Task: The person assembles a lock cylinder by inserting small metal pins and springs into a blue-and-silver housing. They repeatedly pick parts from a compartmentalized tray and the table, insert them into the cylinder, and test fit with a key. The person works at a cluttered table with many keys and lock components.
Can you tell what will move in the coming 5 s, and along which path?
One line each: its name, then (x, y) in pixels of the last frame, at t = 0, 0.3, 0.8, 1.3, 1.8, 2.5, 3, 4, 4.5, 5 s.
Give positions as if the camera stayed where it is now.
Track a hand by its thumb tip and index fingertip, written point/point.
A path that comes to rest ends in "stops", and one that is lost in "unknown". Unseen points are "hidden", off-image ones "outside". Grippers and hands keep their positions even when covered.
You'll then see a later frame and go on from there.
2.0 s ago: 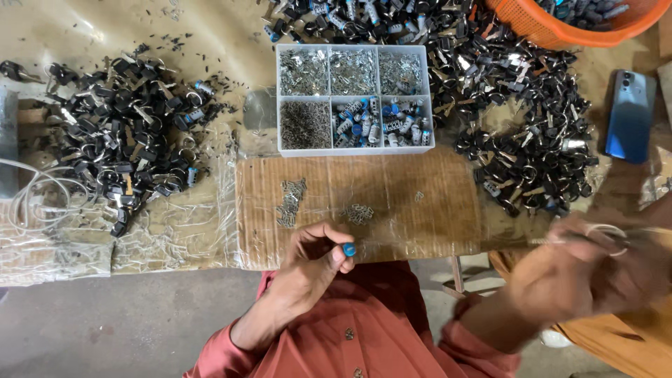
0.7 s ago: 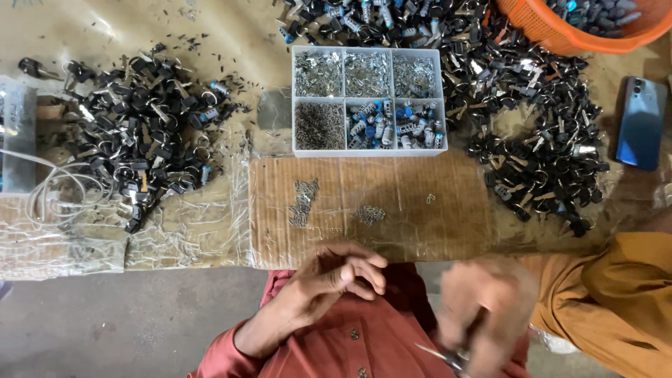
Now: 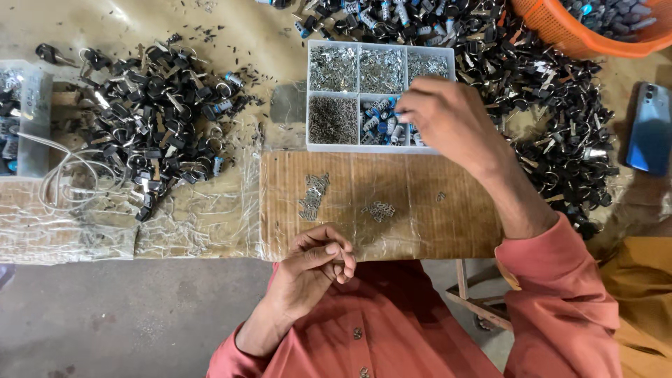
blue-and-silver lock cylinder: hidden hidden hidden (378, 154) (343, 218) (345, 216) (345, 207) (345, 209) (341, 206) (338, 205)
left hand: (335, 245)/(343, 247) (342, 235)/(353, 220) (348, 232)/(358, 224) (344, 224)/(350, 208) (344, 226)/(344, 215) (337, 219)/(339, 204) (337, 213)/(339, 196) (340, 213)/(337, 199) (339, 213)/(334, 198) (335, 210)/(329, 195)
right hand: (407, 109)/(397, 110) (408, 118)/(401, 119) (396, 117)/(391, 108) (381, 147)/(382, 146) (338, 128)/(340, 117) (345, 110)/(349, 112) (354, 116)/(350, 110) (356, 201)/(368, 184) (351, 200)/(364, 179) (357, 193)/(356, 190)

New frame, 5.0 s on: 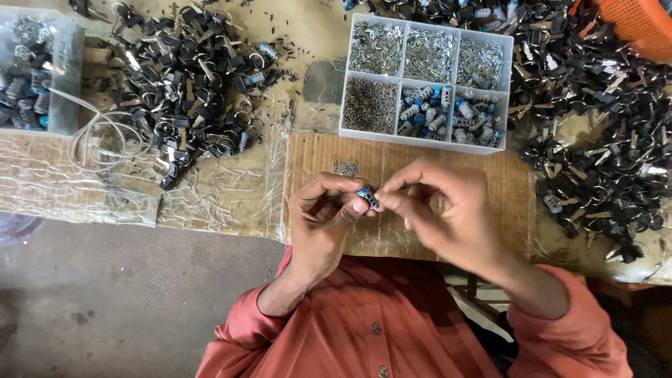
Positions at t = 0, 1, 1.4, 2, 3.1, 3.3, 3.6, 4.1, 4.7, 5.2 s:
blue-and-silver lock cylinder: (369, 197) (351, 197) (362, 195) (353, 193) (351, 191) (355, 190) (355, 187) (362, 188) (361, 194) (354, 195)
left hand: (364, 202)/(360, 187) (344, 199)/(346, 185) (355, 199)/(358, 183) (345, 195)/(349, 182) (344, 193)/(347, 177) (346, 194)/(350, 177) (347, 192)/(350, 175) (354, 191)/(358, 173) (353, 197)/(356, 181) (345, 199)/(347, 181)
right hand: (391, 189)/(390, 185) (380, 88)/(377, 93) (373, 105)/(379, 104) (381, 91)/(388, 92) (390, 90)/(386, 93) (389, 90)/(388, 94) (393, 110)/(388, 106) (381, 100)/(386, 94) (383, 114)/(388, 107) (388, 95)/(385, 94)

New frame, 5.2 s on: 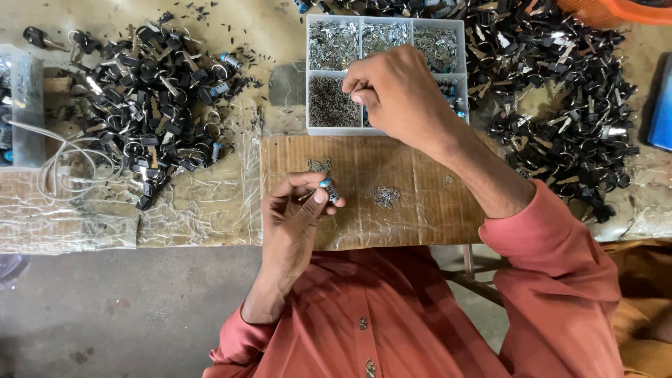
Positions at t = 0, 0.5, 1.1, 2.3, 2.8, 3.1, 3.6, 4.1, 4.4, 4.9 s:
blue-and-silver lock cylinder: (330, 190) (347, 193) (364, 201) (375, 204) (370, 206) (355, 203) (331, 215) (335, 214) (328, 211) (289, 210)
black-headed key: hidden hidden hidden hidden hidden hidden (542, 144) (485, 179) stops
left hand: (322, 195)/(322, 177) (342, 197)/(341, 181) (360, 207)/(358, 189) (371, 208)/(371, 192) (362, 206)/(366, 194) (348, 206)/(350, 195) (324, 216)/(325, 203) (326, 213)/(327, 202) (318, 209)/(319, 200) (279, 210)/(276, 200)
right hand: (351, 89)/(348, 88) (359, 187)/(370, 165) (375, 193)/(390, 173) (388, 207)/(401, 185) (441, 343)/(489, 370) (428, 272)/(467, 293) (526, 139)/(539, 134) (494, 181)/(506, 171) (476, 212)/(472, 208) (336, 238)/(336, 204)

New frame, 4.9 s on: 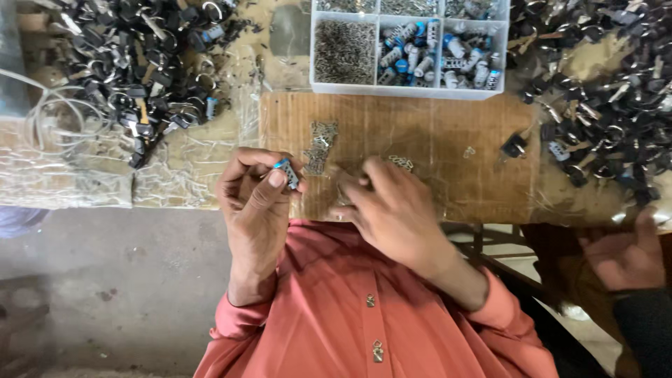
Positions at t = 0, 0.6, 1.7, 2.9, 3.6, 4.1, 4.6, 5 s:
blue-and-silver lock cylinder: (288, 174) (287, 176) (383, 212) (382, 224) (412, 224) (408, 262) (356, 216) (368, 223)
left hand: (276, 174)/(274, 163) (277, 175)/(277, 163) (375, 209)/(381, 198) (378, 222)/(380, 213) (403, 223)/(412, 209) (399, 263)/(407, 255) (352, 212)/(352, 205) (362, 218)/(365, 210)
right hand: (340, 207)/(341, 169) (347, 208)/(352, 165) (418, 211)/(423, 211) (437, 223)/(483, 164) (442, 220)/(450, 220) (422, 249)/(439, 237) (398, 225)/(401, 197) (446, 188)/(440, 185)

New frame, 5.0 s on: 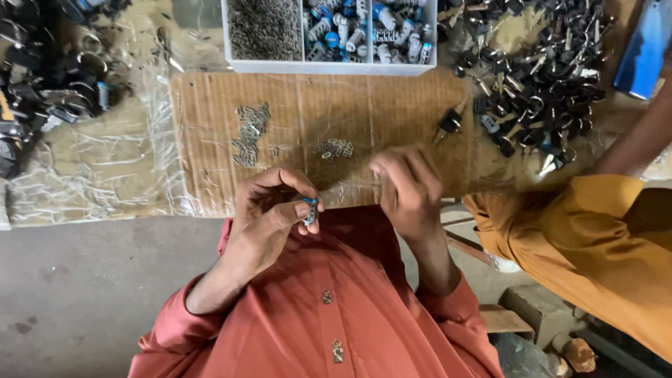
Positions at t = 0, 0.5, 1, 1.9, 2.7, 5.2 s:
blue-and-silver lock cylinder: (310, 211) (340, 206) (342, 243) (297, 212) (312, 242) (268, 203)
left hand: (302, 207)/(306, 198) (330, 210)/(337, 192) (332, 245)/(337, 233) (291, 211)/(296, 198) (306, 247)/(312, 234) (261, 205)/(261, 187)
right hand: (388, 167)/(382, 164) (402, 202)/(402, 199) (344, 235)/(357, 212) (337, 209)/(338, 190) (331, 226)/(347, 206) (427, 6)/(425, 18)

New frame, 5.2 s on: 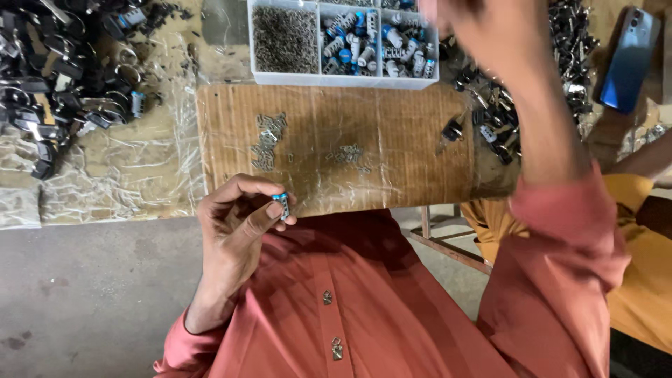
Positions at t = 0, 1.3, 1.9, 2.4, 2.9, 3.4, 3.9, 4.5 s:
blue-and-silver lock cylinder: (281, 206) (327, 210) (351, 214) (335, 257) (278, 204) (325, 198) (341, 208) (323, 224)
left hand: (275, 207)/(275, 191) (324, 207)/(327, 193) (345, 219)/(351, 199) (326, 263)/(334, 245) (274, 209)/(277, 193) (324, 207)/(325, 186) (338, 217)/(341, 201) (319, 232)/(320, 213)
right hand: (428, 30)/(426, 40) (397, 209)/(399, 195) (385, 215)/(390, 210) (337, 250)/(349, 223) (321, 221)/(320, 208) (352, 213)/(357, 210) (350, 215)/(355, 215) (411, 373)/(417, 370)

